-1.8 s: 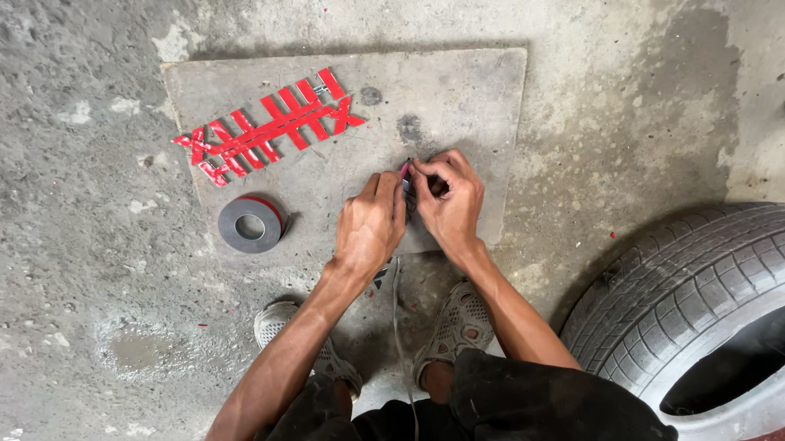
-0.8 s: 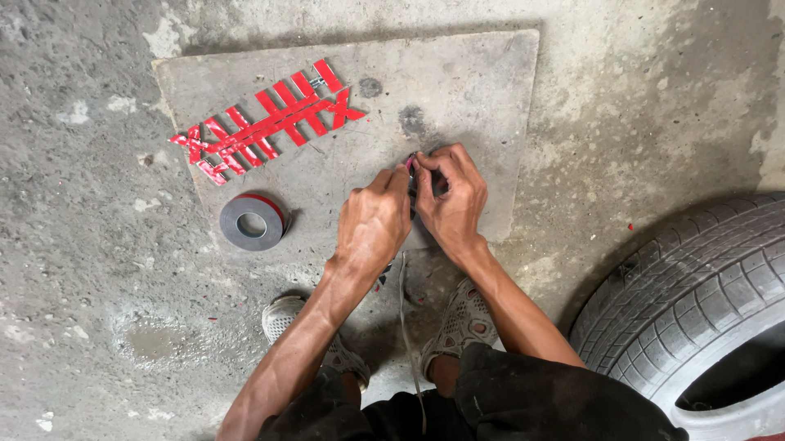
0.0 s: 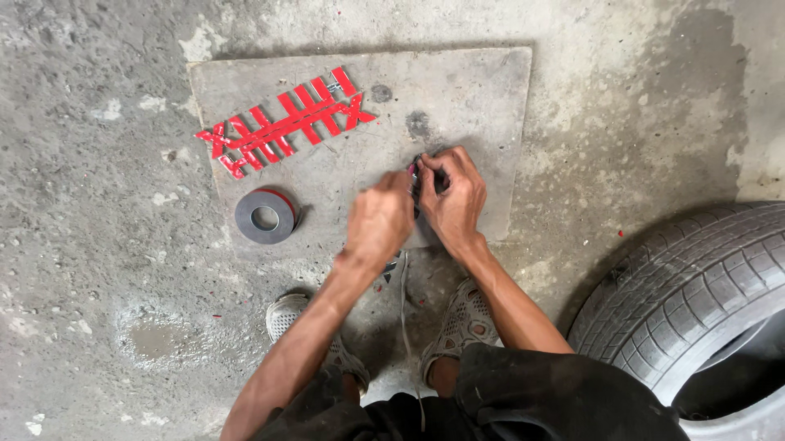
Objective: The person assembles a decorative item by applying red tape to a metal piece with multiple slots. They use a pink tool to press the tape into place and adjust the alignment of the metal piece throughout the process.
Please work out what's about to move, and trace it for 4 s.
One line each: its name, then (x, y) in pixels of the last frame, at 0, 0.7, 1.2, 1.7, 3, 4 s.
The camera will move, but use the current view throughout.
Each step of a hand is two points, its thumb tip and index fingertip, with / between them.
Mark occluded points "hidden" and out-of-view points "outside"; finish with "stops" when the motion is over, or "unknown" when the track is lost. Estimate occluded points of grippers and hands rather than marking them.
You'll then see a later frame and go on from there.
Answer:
chrome HILUX emblem: (411, 213) (400, 239) (400, 251) stops
pink utility knife: (410, 175) (390, 223) (396, 224) (397, 225) (373, 249) (351, 246)
left hand: (404, 190)/(404, 172) (388, 233)/(389, 214) (393, 241)/(393, 220) (390, 249)/(392, 221) (377, 251)/(374, 232) (358, 247)/(368, 224)
right hand: (419, 158)/(425, 157) (409, 218)/(411, 201) (406, 230)/(404, 214) (406, 235)/(404, 222) (409, 229)/(412, 221) (408, 234)/(413, 227)

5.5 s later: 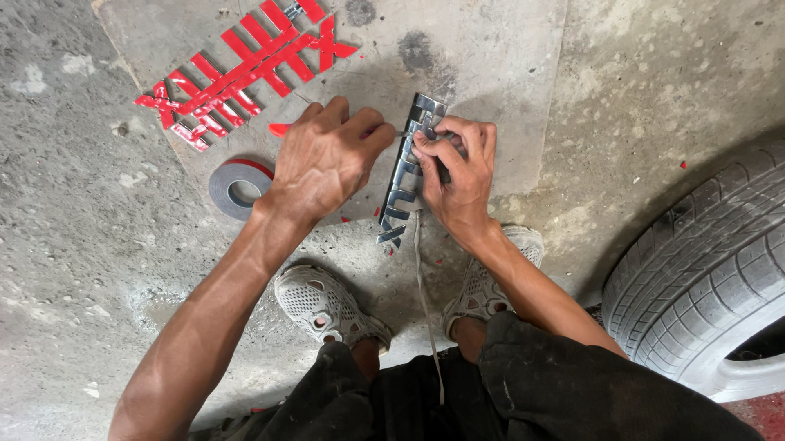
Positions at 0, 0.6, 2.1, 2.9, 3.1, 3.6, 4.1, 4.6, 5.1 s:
chrome HILUX emblem: (408, 170) (411, 166) (408, 154) stops
pink utility knife: (331, 131) (332, 122) (331, 110) (341, 92) (315, 106) (380, 133) (381, 136) stops
left hand: (366, 146)/(383, 139) (370, 138)/(382, 134) (383, 124)/(384, 126) (383, 104)/(382, 114) (354, 108)/(372, 111) (385, 137)/(375, 134) (388, 142)/(384, 136) (390, 144)/(386, 136) (390, 152)/(383, 146)
right hand: (413, 147)/(417, 144) (416, 142)/(420, 138) (414, 131)/(418, 128) (412, 122)/(414, 119) (413, 127)/(415, 121) (408, 127)/(411, 120) stops

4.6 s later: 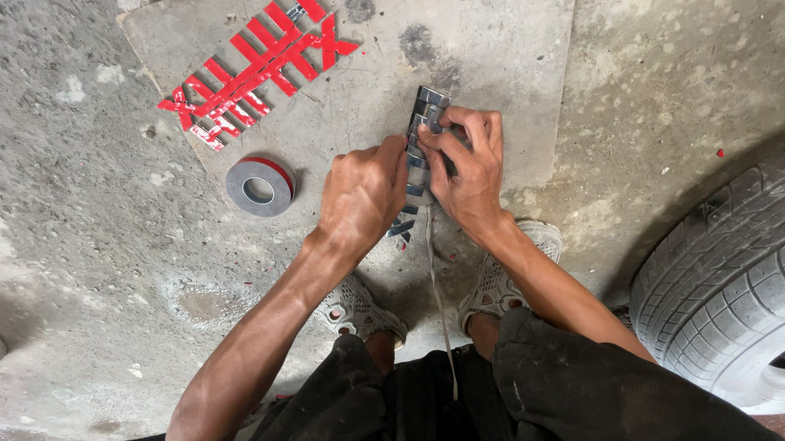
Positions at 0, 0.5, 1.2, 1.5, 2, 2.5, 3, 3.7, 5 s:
pink utility knife: (397, 152) (398, 152) (390, 140) (398, 155) (400, 160) (346, 140) (347, 140) (351, 152) (346, 144)
left hand: (405, 157)/(401, 149) (406, 164)/(399, 158) (398, 138)/(395, 139) (406, 154)/(405, 146) (406, 161)/(404, 154) (375, 157)/(397, 146) (375, 158)/(400, 144) (397, 166)/(403, 145) (388, 151)/(408, 134)
right hand: (421, 141)/(424, 137) (421, 139)/(426, 138) (424, 131)/(427, 126) (430, 131)/(436, 126) (431, 131)/(437, 126) (425, 137)/(432, 135) stops

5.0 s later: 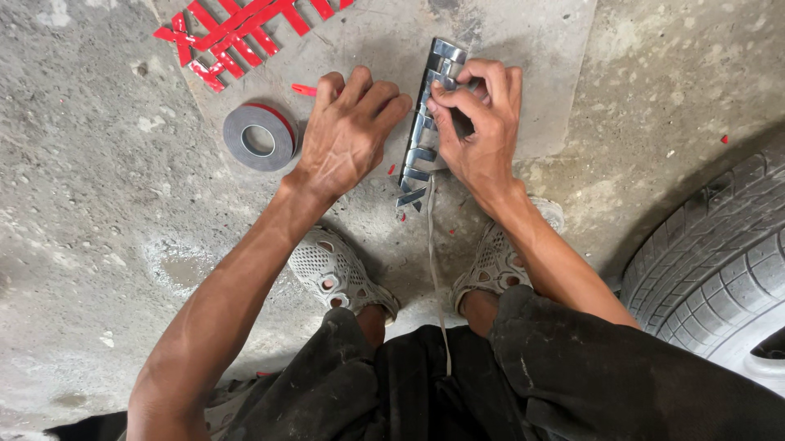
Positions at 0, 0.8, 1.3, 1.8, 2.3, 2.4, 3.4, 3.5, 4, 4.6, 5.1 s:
pink utility knife: (347, 99) (349, 95) (353, 92) (380, 138) (360, 133) (366, 140) (336, 119) (337, 117) (343, 114) (346, 114) (361, 116)
left hand: (391, 112)/(413, 94) (398, 114)/(411, 103) (398, 108)/(417, 91) (374, 151)/(380, 127) (350, 152)/(352, 137) (356, 153)/(357, 145) (390, 136)/(388, 127) (395, 140)/(391, 132) (399, 142)/(397, 137) stops
right hand: (429, 99)/(436, 98) (428, 101)/(435, 101) (428, 92)/(435, 89) (426, 126)/(432, 78) (419, 131)/(433, 82) (420, 131)/(433, 83) (419, 137)/(431, 89) (419, 137)/(432, 87) (418, 137)/(430, 91) (418, 139)/(429, 94) (423, 135)/(428, 89)

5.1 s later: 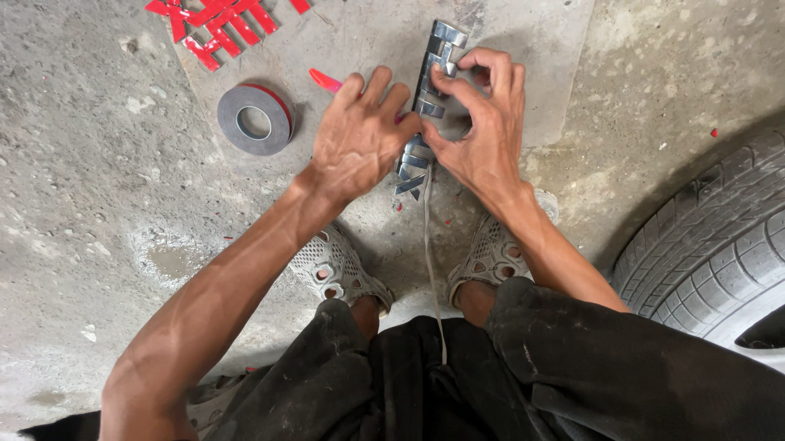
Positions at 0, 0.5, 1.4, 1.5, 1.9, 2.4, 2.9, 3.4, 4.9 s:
chrome HILUX emblem: (427, 108) (426, 101) (427, 100) (426, 101) (428, 100) (437, 82) (445, 72) (442, 80) (440, 80)
pink utility knife: (364, 102) (331, 103) (386, 145) (386, 146) (391, 149) (367, 151) (337, 130) (345, 98) (345, 93)
left hand: (408, 131)/(404, 129) (396, 123)/(397, 116) (384, 155)/(390, 139) (383, 156)/(390, 143) (389, 164)/(402, 138) (375, 148)/(377, 138) (377, 136)/(383, 131) (382, 120)/(396, 117) (383, 114)/(394, 114)
right hand: (425, 124)/(433, 76) (417, 131)/(432, 70) (416, 128)/(432, 66) (417, 129)/(432, 66) (416, 130)/(433, 66) (424, 108)/(443, 58) (418, 135)/(425, 131) stops

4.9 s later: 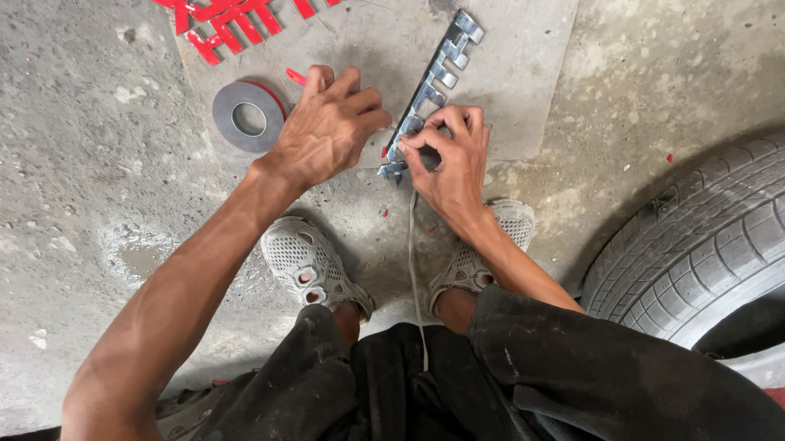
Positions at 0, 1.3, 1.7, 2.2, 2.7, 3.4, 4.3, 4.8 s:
pink utility knife: (337, 100) (339, 113) (341, 116) (377, 140) (378, 142) (382, 145) (364, 136) (382, 146)
left hand: (373, 123)/(384, 123) (375, 136)/(379, 134) (378, 138)/(382, 131) (385, 144)/(381, 143) (384, 145)/(376, 148) (376, 154)/(377, 151) (372, 137)/(371, 131) (386, 154)/(377, 151)

